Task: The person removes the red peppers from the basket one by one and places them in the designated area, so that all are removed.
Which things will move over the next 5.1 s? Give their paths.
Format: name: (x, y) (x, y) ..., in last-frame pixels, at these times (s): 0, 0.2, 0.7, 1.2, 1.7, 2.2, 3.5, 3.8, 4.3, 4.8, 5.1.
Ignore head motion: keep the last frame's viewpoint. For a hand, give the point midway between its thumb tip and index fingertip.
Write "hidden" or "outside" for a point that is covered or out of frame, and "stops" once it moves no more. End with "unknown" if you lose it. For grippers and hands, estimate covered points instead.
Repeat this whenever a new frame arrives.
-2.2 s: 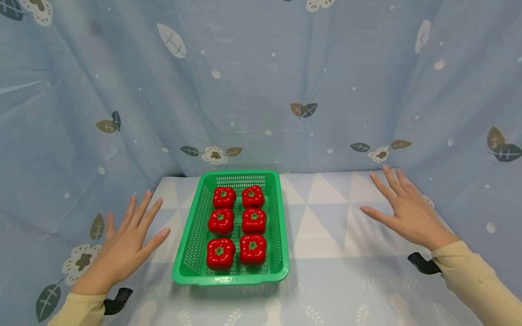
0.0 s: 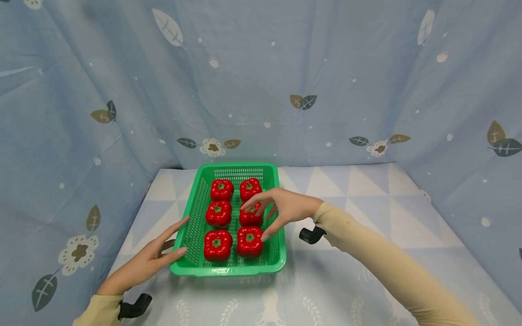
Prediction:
red bell pepper: (250, 242) (250, 242) (250, 242) (250, 242) (250, 243) (249, 245) (249, 248) (250, 243) (253, 221) (272, 179) (284, 167)
right hand: (249, 225) (247, 227) (242, 234) (241, 242) (242, 245) (242, 246) (242, 248) (243, 245) (246, 221) (266, 177) (280, 163)

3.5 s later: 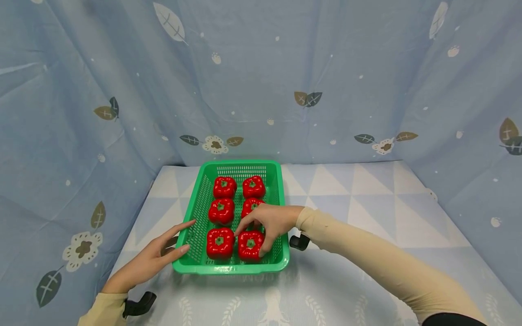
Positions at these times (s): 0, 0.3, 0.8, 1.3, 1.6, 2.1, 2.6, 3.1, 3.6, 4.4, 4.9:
red bell pepper: (251, 246) (252, 241) (256, 220) (276, 177) (287, 164) (301, 163) (303, 172) (302, 179) (299, 182) stops
right hand: (244, 247) (245, 243) (249, 219) (269, 175) (284, 161) (300, 157) (299, 166) (299, 173) (296, 176) stops

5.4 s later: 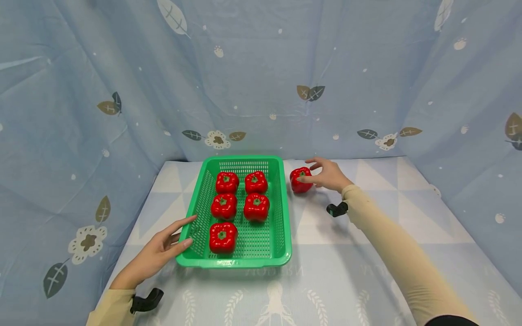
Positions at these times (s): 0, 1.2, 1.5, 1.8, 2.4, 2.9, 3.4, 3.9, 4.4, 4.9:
right hand: (300, 171) (280, 156) (268, 164) (255, 176) (248, 194) (247, 199) (248, 202) (250, 206) stops

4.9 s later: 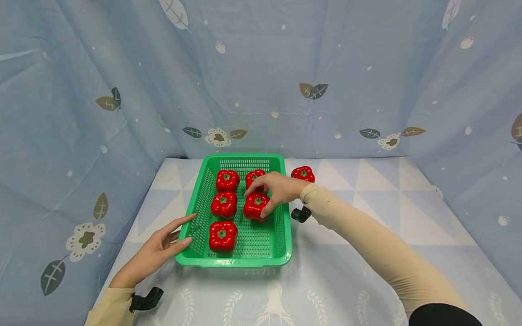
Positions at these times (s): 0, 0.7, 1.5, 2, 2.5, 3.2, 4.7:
red bell pepper: (257, 206) (259, 199) (282, 172) (305, 160) (325, 159) (329, 168) (329, 178)
right hand: (250, 206) (252, 199) (276, 170) (301, 157) (321, 154) (325, 163) (325, 172)

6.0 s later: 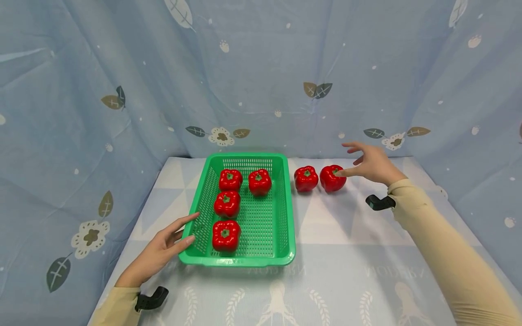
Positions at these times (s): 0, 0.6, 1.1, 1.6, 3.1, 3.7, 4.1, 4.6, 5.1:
right hand: (336, 159) (314, 144) (284, 151) (264, 157) (248, 177) (249, 179) (251, 180) (248, 179) (249, 174)

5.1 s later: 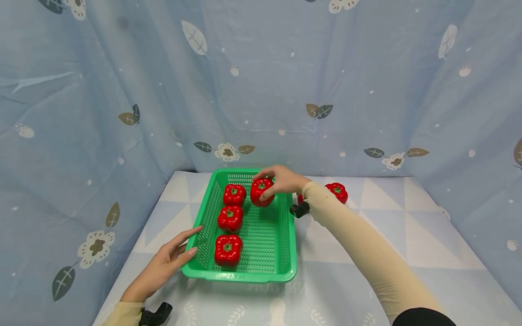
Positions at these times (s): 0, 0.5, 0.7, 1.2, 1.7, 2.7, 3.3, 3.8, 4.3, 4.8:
red bell pepper: (263, 192) (267, 185) (273, 181) (286, 178) (313, 172) (364, 178) (366, 190) (363, 196) stops
right hand: (253, 189) (258, 181) (264, 177) (278, 176) (306, 169) (359, 172) (361, 183) (358, 190) (357, 193) (356, 194)

